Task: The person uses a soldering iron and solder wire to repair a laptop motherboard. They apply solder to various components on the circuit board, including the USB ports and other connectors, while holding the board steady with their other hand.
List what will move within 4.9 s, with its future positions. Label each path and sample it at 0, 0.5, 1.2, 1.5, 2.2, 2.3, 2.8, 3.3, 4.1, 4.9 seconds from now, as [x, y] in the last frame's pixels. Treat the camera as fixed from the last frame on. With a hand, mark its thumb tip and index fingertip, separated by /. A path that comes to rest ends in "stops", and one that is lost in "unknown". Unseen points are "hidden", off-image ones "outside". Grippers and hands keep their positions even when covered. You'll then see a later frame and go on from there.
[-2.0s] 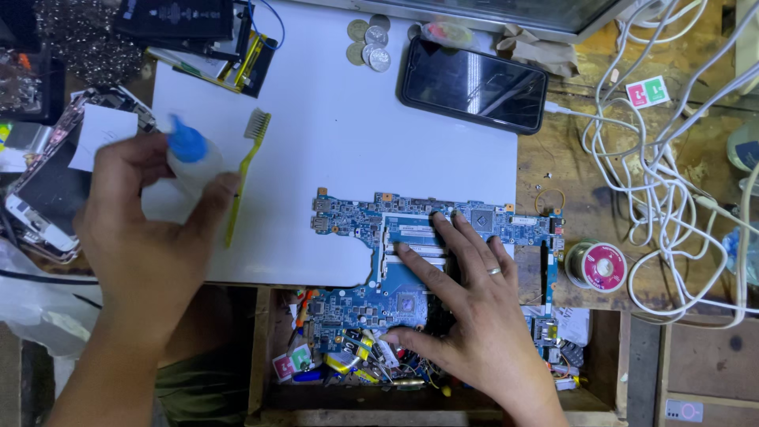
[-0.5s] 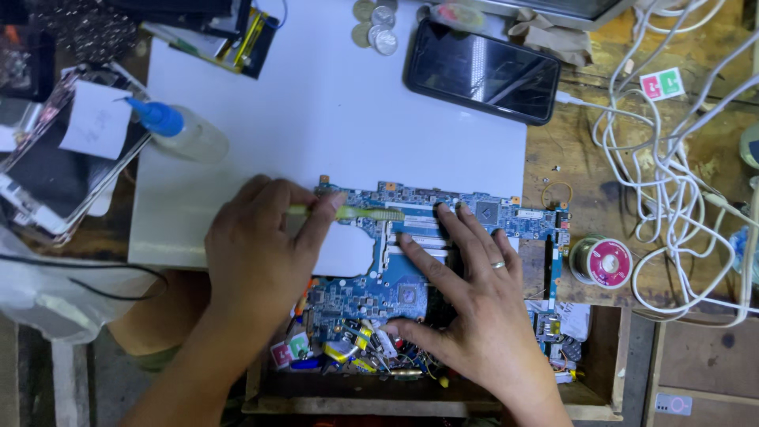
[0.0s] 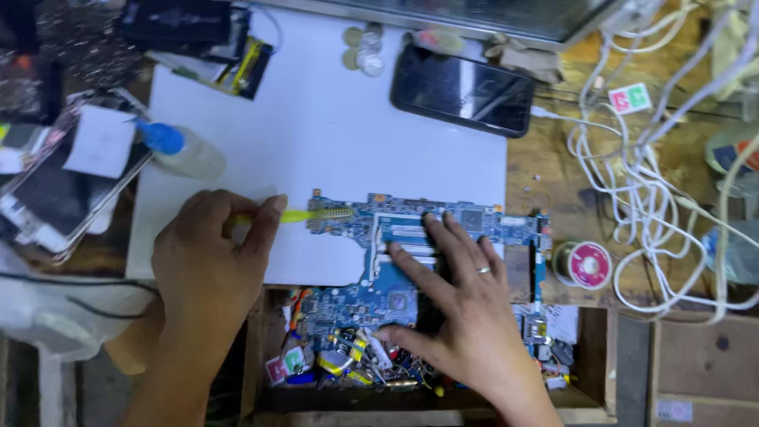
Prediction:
yellow toothbrush: [291, 216] [344, 222] [271, 185] [280, 185] [286, 179] stops
solder spool with red label: [582, 264] [582, 264] [582, 264] [582, 264] [582, 264] [582, 264] [579, 263] [599, 254] [620, 248] [620, 248]
left hand: [279, 199]/[252, 221] [335, 213]/[305, 226] [251, 219]/[231, 205] [249, 217]/[233, 210] [252, 246]/[235, 223] [276, 266]/[255, 234] [361, 324]/[361, 274] [357, 318]/[359, 271] outside/[406, 412] outside
right hand: [382, 338]/[393, 249] [377, 337]/[393, 246] [372, 334]/[409, 237] [530, 229]/[546, 201] [630, 271]/[647, 254] [621, 281]/[647, 266] [567, 285]/[579, 260] [569, 280]/[574, 252] [419, 421]/[417, 407] [443, 410]/[442, 393]

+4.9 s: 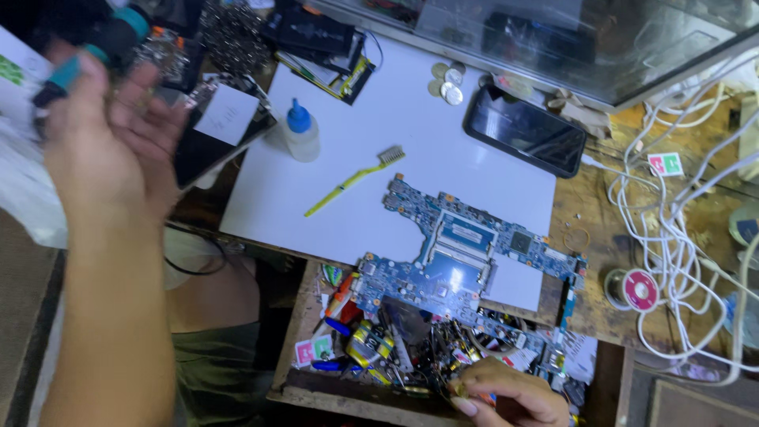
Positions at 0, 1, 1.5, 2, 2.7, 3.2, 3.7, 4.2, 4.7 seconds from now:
blue laptop motherboard: [463, 261] [465, 241] [467, 243] [462, 244] stops
soldering iron with teal handle: [101, 47] [288, 232] [294, 225] [298, 243] [290, 276] [301, 275] [307, 267] [320, 214] [335, 203]
small yellow lump of flux: [457, 387] [458, 186] [441, 190] stops
left hand: [83, 66]/[106, 58] [268, 193]/[272, 200] [285, 194]/[282, 199] [288, 209]/[280, 211] [284, 235]/[273, 266] [282, 237]/[275, 266] [286, 226]/[289, 234] [292, 188]/[289, 197] [307, 175]/[302, 189]
right hand: [465, 401]/[468, 383] [466, 193]/[461, 179] [453, 197]/[451, 187] stops

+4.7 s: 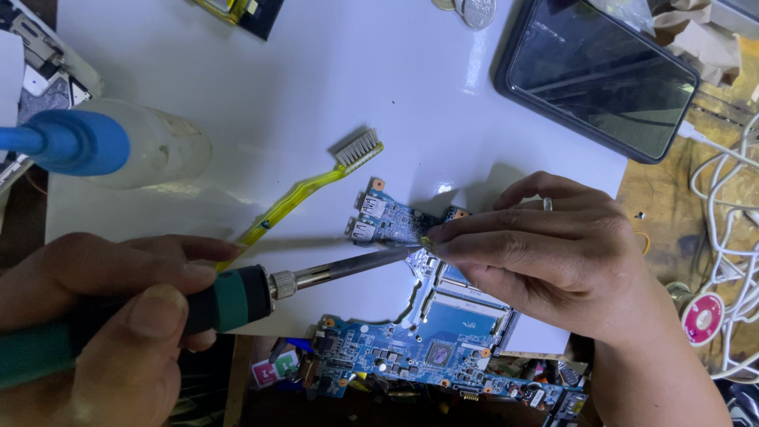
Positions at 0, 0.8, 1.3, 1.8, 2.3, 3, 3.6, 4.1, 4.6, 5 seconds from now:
soldering iron with teal handle: [242, 298] [189, 292] [227, 263] [238, 258] [238, 266] [240, 267] [242, 267] [245, 267] [248, 263] [247, 261]
small yellow lump of flux: [427, 242] [460, 196] [471, 172] [481, 171] stops
left hand: [166, 278]/[178, 277] [107, 305]/[133, 267] [157, 210]/[169, 253] [171, 220]/[185, 250] [156, 241]/[178, 257] [161, 233]/[177, 265] [166, 236]/[184, 263] [169, 238]/[186, 268] [173, 226]/[188, 261] [174, 228]/[190, 259]
right hand: [458, 259]/[451, 247] [485, 213]/[492, 208] [493, 202]/[490, 187] [515, 206]/[509, 174] [474, 245]/[462, 218] stops

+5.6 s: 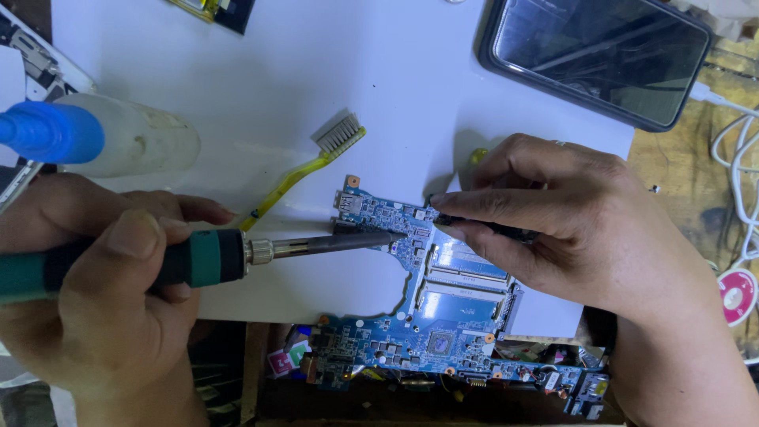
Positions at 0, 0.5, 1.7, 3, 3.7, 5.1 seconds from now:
soldering iron with teal handle: [216, 256] [213, 258] [208, 254] hidden [153, 270] [83, 322]
short piece of solder wire: hidden hidden hidden hidden [496, 372] outside
right hand: [461, 229]/[444, 200] [461, 228]/[444, 199] [459, 228]/[442, 198] outside [503, 410]/[514, 403] outside

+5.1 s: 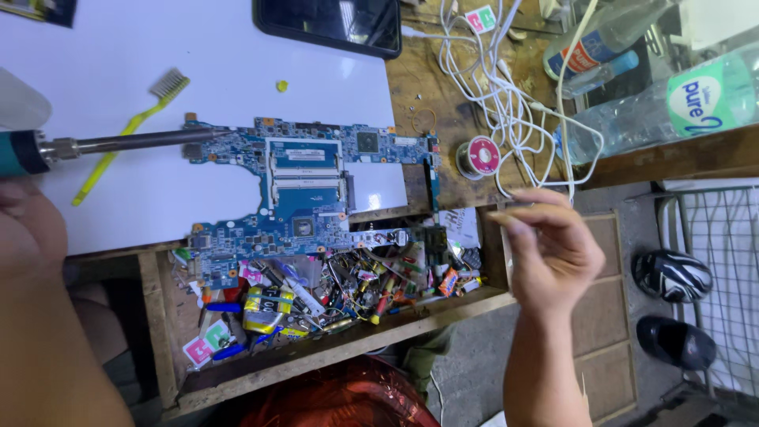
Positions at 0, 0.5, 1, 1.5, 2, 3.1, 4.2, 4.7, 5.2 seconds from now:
blue laptop motherboard: [310, 193] [310, 193] [310, 193] [310, 193] [310, 193] [325, 183] [332, 187] stops
soldering iron with teal handle: [18, 153] [275, 201] [317, 191] [262, 172] [107, 118] [59, 238] [108, 232] [112, 244] [105, 241]
short piece of solder wire: [489, 215] [375, 208] [355, 216] [307, 196] [281, 141] [279, 156] [284, 165] stops
left hand: [82, 154]/[87, 129] [302, 251]/[290, 221] [337, 244]/[344, 215] [276, 231]/[290, 191] [122, 182]/[86, 133] outside [44, 252]/[70, 211] [56, 265]/[81, 224] [66, 263]/[71, 214]
right hand: [514, 221]/[521, 215] [414, 219]/[414, 188] [370, 233]/[366, 191] [328, 205]/[325, 189] [307, 149]/[311, 140] [297, 160]/[300, 149] [297, 170]/[298, 159] stops

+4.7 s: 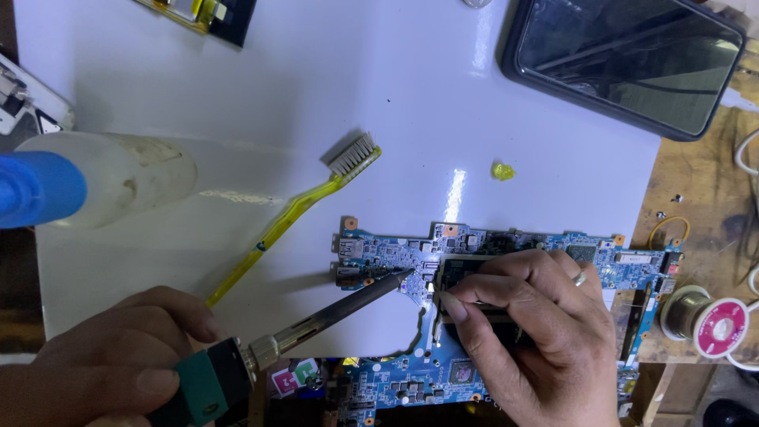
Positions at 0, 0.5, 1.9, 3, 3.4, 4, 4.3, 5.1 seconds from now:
soldering iron with teal handle: [213, 380] [207, 385] [197, 378] [191, 388] [194, 396] [195, 403] [197, 400] [177, 404]
short piece of solder wire: [436, 291] [434, 294] [427, 290] [423, 297] [420, 305] [415, 304] [414, 304] [456, 325]
left hand: [148, 412]/[179, 356] [159, 411]/[169, 355] [137, 408]/[155, 350] [128, 418]/[138, 370] outside/[141, 383] outside/[144, 400] outside/[154, 395] outside/[129, 395]
right hand: [452, 305]/[463, 297] [451, 309]/[460, 298] [446, 306]/[455, 296] [442, 318]/[453, 306] [441, 332]/[451, 315] [434, 327]/[448, 317] [434, 328]/[447, 315] [481, 329]/[491, 332]

